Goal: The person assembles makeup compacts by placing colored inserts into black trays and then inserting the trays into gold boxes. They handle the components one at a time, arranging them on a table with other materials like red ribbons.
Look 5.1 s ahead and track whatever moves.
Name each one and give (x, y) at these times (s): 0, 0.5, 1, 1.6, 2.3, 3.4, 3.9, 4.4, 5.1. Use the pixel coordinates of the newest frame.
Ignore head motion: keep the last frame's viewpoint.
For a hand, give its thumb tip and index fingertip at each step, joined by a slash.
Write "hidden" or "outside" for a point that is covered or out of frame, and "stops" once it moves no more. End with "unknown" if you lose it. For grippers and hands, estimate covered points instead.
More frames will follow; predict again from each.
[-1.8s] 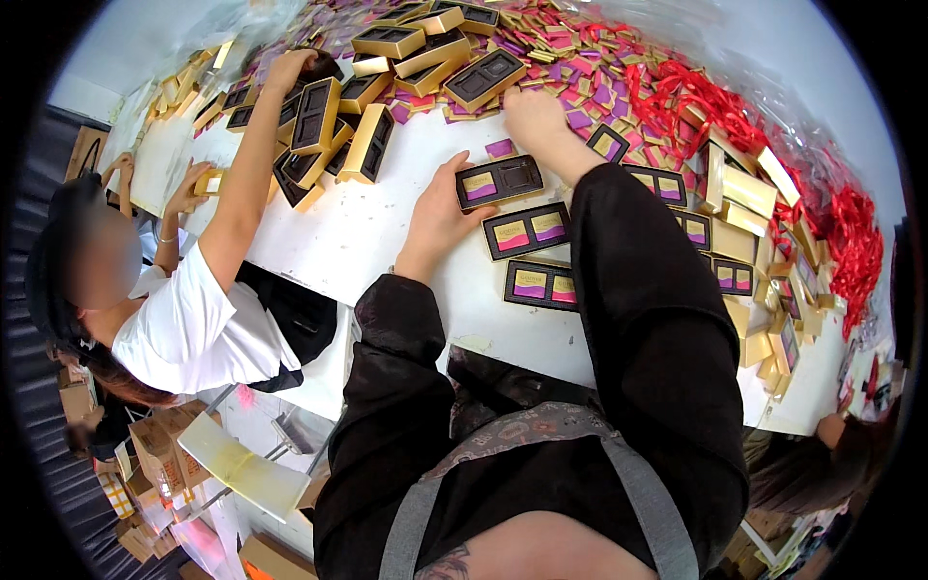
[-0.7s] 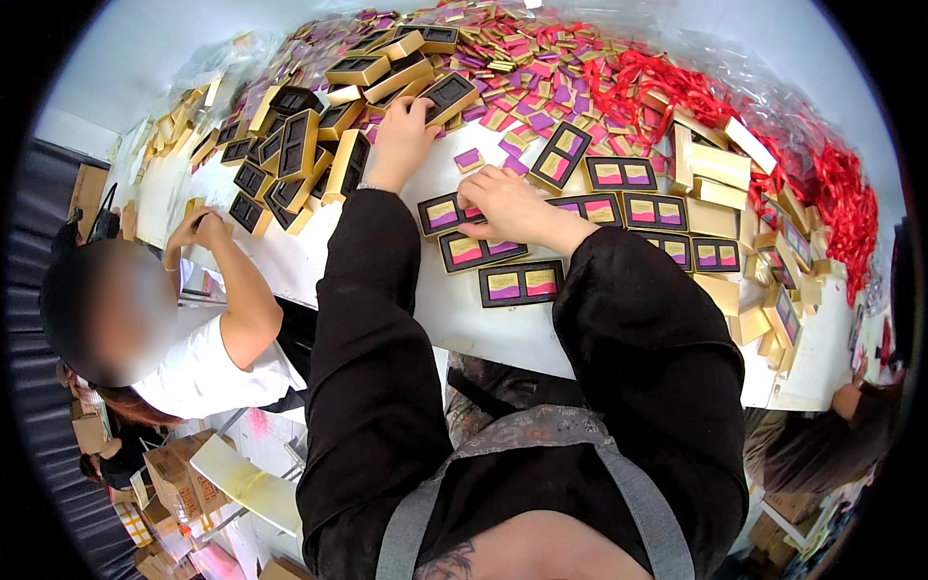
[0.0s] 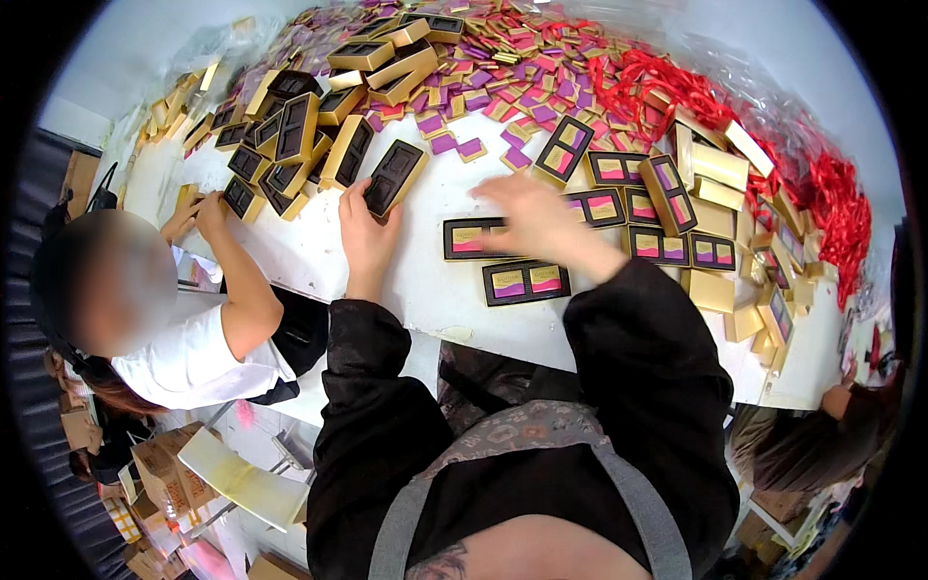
gold box with black tray: (484, 238) (591, 122) (617, 119) stops
gold box with black tray: (526, 281) (526, 281) (672, 166) (681, 136) stops
gold box with black tray: (393, 177) (392, 182) (424, 198) (490, 231) (501, 229) (588, 172) (629, 167) stops
gold box with black tray: hidden hidden (387, 138) (387, 138) (387, 138) (395, 158) (479, 253) (481, 246) (480, 237)
pink and gold insert: hidden hidden hidden (472, 225) (483, 232) (575, 156) (626, 150) stops
purple and gold insert: (471, 148) (471, 148) (471, 148) (471, 148) (466, 150) (601, 185) (636, 182) stops
purple and gold insert: (515, 159) (515, 159) (515, 159) (515, 159) (515, 159) (515, 159) (483, 190) (468, 252) (465, 242)
left hand: (396, 206)/(367, 181) (395, 208)/(367, 182) (409, 224)/(396, 186) (491, 261)/(452, 191) (492, 259)/(487, 221) (401, 174)/(418, 136) (471, 283)/(445, 210) (485, 275)/(452, 205) (479, 264)/(472, 231)
right hand: (496, 226)/(493, 185) (591, 161)/(601, 135) (578, 152)/(573, 124) (485, 233)/(480, 222) (468, 170)/(475, 162) (570, 210)/(579, 178) (494, 197)/(486, 188) (481, 262)/(481, 252) (492, 167)/(495, 161)

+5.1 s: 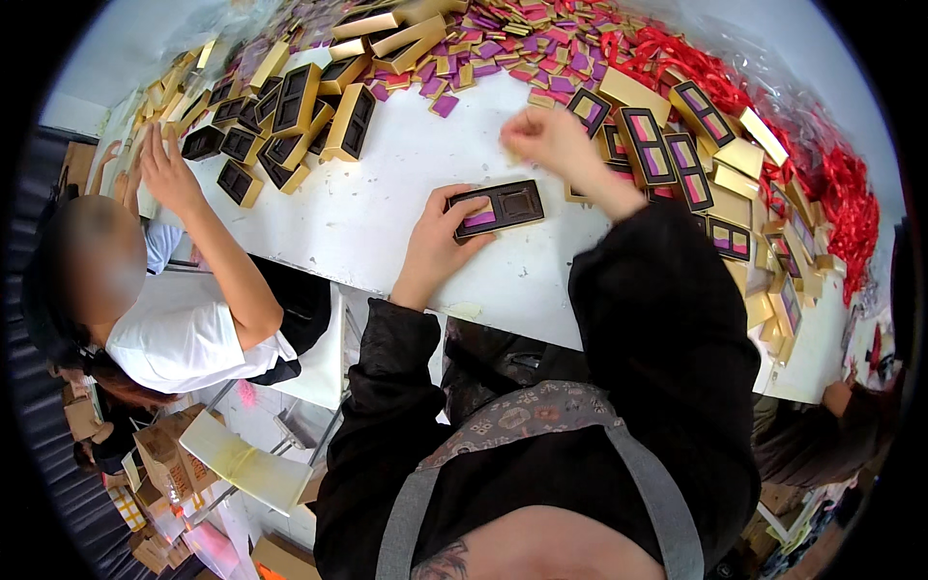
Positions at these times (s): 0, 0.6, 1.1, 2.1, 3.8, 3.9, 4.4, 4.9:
gold box with black tray: (496, 207) (499, 214) (497, 216) (607, 136) stops
gold box with black tray: hidden hidden hidden (441, 185) (480, 194) (482, 193) (662, 119) (702, 139)
gold box with black tray: (348, 122) (348, 122) (348, 122) (348, 122) (348, 122) (348, 122) (402, 150) (470, 229)
purple and gold insert: (477, 213) (479, 217) (476, 220) hidden (598, 117) stops
pink and gold insert: (515, 148) (508, 184) (513, 211) hidden (615, 150) stops
purple and gold insert: hidden hidden hidden hidden (463, 202) (464, 200) (654, 103) (690, 123)
purple and gold insert: hidden hidden hidden hidden (507, 156) (507, 156) (507, 156) (514, 183)
left hand: (490, 238)/(485, 202) (490, 239)/(483, 204) (487, 241)/(482, 209) (414, 191)/(400, 172) (469, 225)/(472, 190) (469, 224)/(473, 190) (381, 169)/(384, 143) (421, 244)/(435, 192)
right hand: (507, 138)/(509, 131) (500, 182)/(492, 169) (520, 242)/(509, 219) (555, 125)/(554, 110) (517, 223)/(506, 195) (519, 222)/(508, 195) (638, 126)/(645, 108) (510, 166)/(510, 158)

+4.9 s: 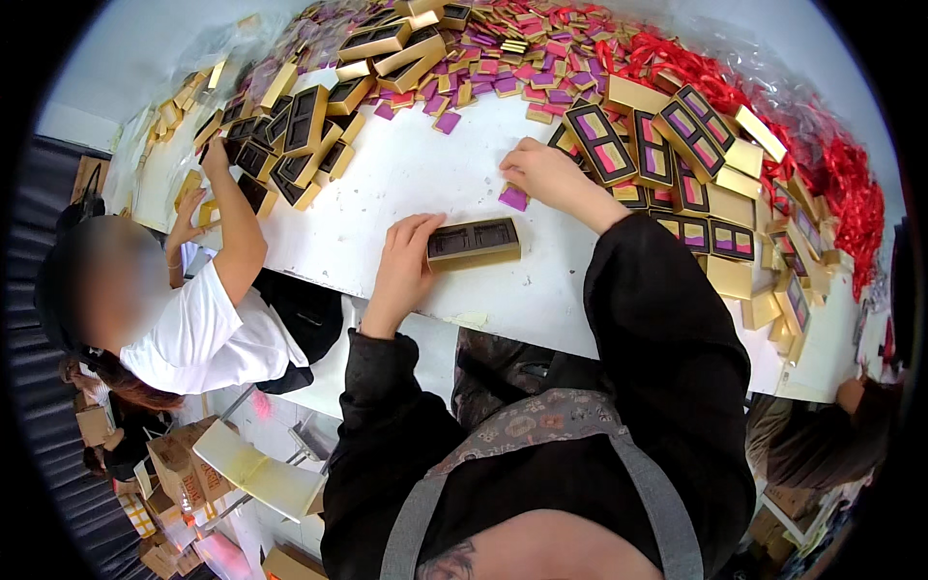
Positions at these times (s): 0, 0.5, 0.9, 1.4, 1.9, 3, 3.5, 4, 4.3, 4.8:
gold box with black tray: (473, 242) (488, 239) (503, 238) (489, 216) (479, 217) (667, 133) stops
gold box with black tray: (304, 120) (304, 120) (304, 120) (304, 120) (304, 120) (497, 208) (484, 214) (495, 204) (489, 204) (485, 207)
purple and gold insert: (513, 196) (485, 208) (488, 239) (473, 225) (461, 224) (653, 118) stops
pink and gold insert: hidden hidden hidden (505, 127) (494, 151) (677, 148) stops
pink and gold insert: hidden hidden hidden hidden hidden hidden hidden (538, 85) (506, 198) (503, 206)
left hand: (427, 259)/(438, 209) (482, 270)/(452, 210) (489, 263)/(483, 211) (477, 251)/(477, 213) (465, 244)/(466, 208) (487, 240)/(492, 200) (482, 236)/(449, 175) (486, 234)/(486, 197) (485, 232)/(482, 195) (457, 59)/(446, 13)
right hand: (508, 180)/(508, 172) (475, 226)/(469, 202) (514, 263)/(496, 240) (506, 117)/(515, 117) (498, 164)/(498, 156) (541, 80)/(537, 71) (472, 208)/(465, 195) (536, 88)/(538, 85) (510, 186)/(497, 174) (503, 233)/(508, 210)

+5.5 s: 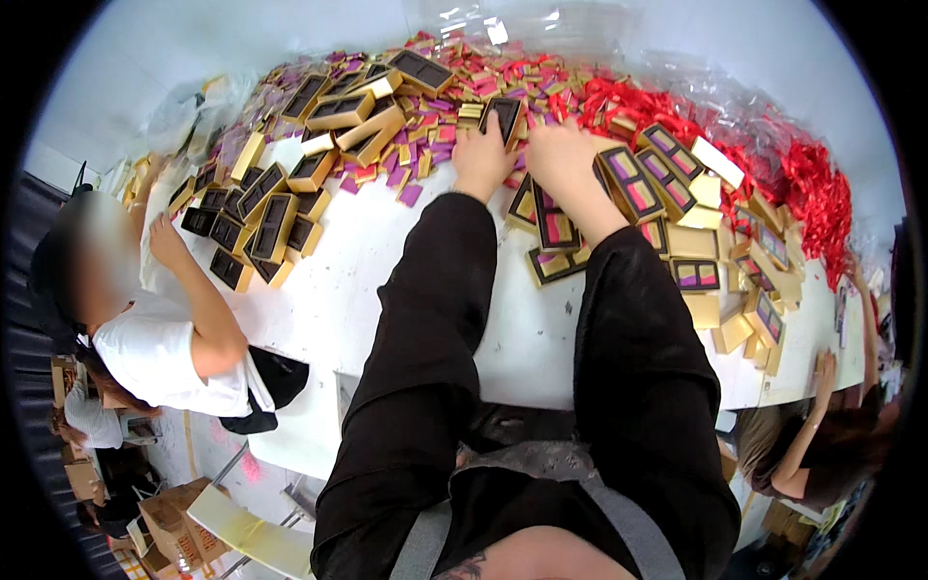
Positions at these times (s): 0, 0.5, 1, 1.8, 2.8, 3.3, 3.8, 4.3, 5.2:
gold box with black tray: (500, 122) (454, 261) (453, 296) (464, 281) (478, 300) stops
purple and gold insert: hidden hidden (446, 299) (450, 281) (455, 301) stops
pink and gold insert: hidden hidden hidden (476, 276) (493, 292) stops
bunch of clear plastic sleeves: hidden hidden hidden hidden (741, 124) (744, 154) (685, 113) (659, 111) (659, 111)
left hand: (514, 154)/(490, 115) (445, 308)/(433, 264) (452, 314)/(445, 267) (448, 304)/(449, 270) (521, 379)/(531, 356) (515, 394)/(513, 377) (525, 379)/(536, 362) (516, 390)/(522, 372) (730, 180)/(732, 160)
right hand: (538, 153)/(541, 146) (519, 149)/(519, 144) (456, 299)/(455, 291) (484, 276)/(477, 268) (750, 162)/(745, 153) (783, 173)/(788, 193) (688, 93)/(694, 85) (780, 187)/(788, 152) (736, 160)/(738, 143)

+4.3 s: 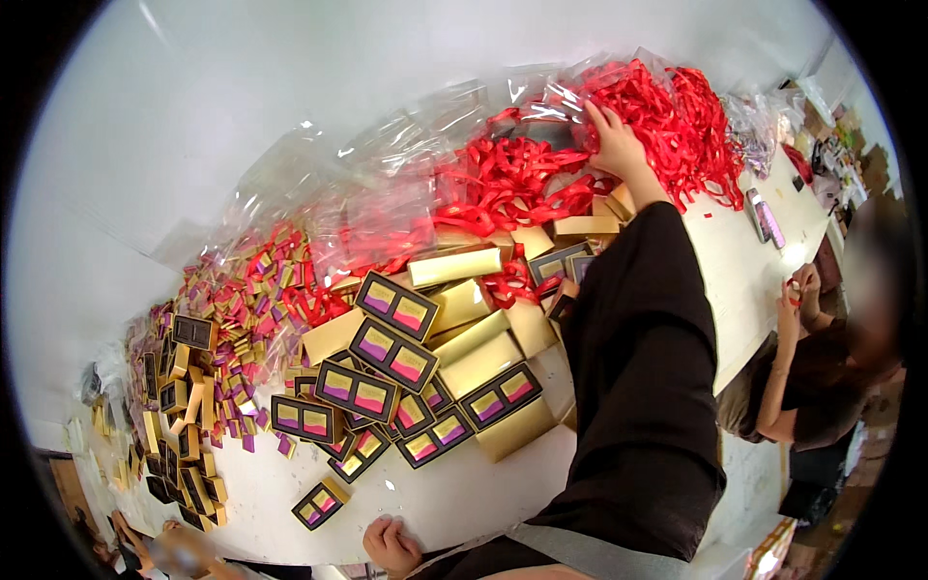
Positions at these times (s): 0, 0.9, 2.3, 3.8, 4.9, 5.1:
pile of red ribbons: (660, 128) (641, 108) (661, 104) (609, 131) (626, 190) (626, 190)
left hand: (402, 532)/(396, 521) (520, 205)/(514, 176) (546, 107)/(542, 78) (340, 421)/(302, 383) outside outside
right hand: (598, 151)/(586, 103) (527, 162)/(521, 138) (656, 101)/(677, 79) (596, 205)/(571, 173) (443, 547)/(443, 512) (454, 551)/(453, 514)

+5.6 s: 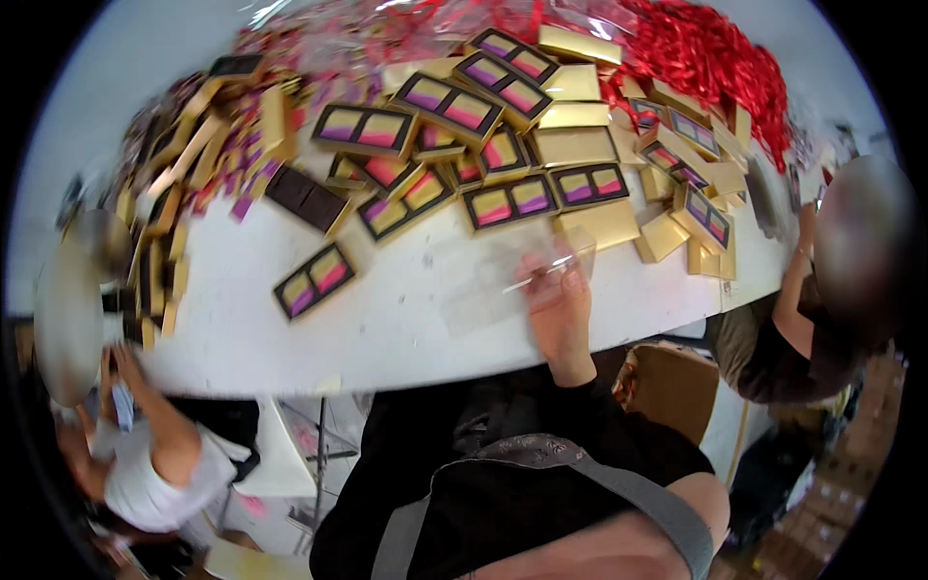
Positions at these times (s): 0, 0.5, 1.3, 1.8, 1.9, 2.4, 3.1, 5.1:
gold box with black tray: (315, 280) (315, 280) (411, 374) (455, 339) (461, 338) (465, 366) (500, 385) (695, 156)
purple and gold insert: (299, 293) (299, 293) (387, 372) (441, 315) hidden hidden hidden hidden
pink and gold insert: (329, 270) (329, 270) (436, 374) (457, 348) hidden hidden hidden hidden
clear plastic sleeve: (515, 278) (491, 293) (309, 332) (458, 345) (460, 334) (463, 358) (499, 381) (695, 156)
left hand: (457, 312)/(450, 306) (467, 346)/(466, 332) (245, 343)/(278, 282) (394, 322)/(450, 292) (420, 332)/(426, 291) (473, 341)/(447, 304) (513, 367)/(491, 341) (265, 217)/(330, 151)
right hand: (572, 275)/(555, 238) (516, 273)/(504, 228) (438, 389)/(414, 370) (458, 391)/(470, 332) (474, 356)/(496, 292) (469, 312)/(467, 298) (516, 356)/(501, 342) (548, 193)/(565, 156)

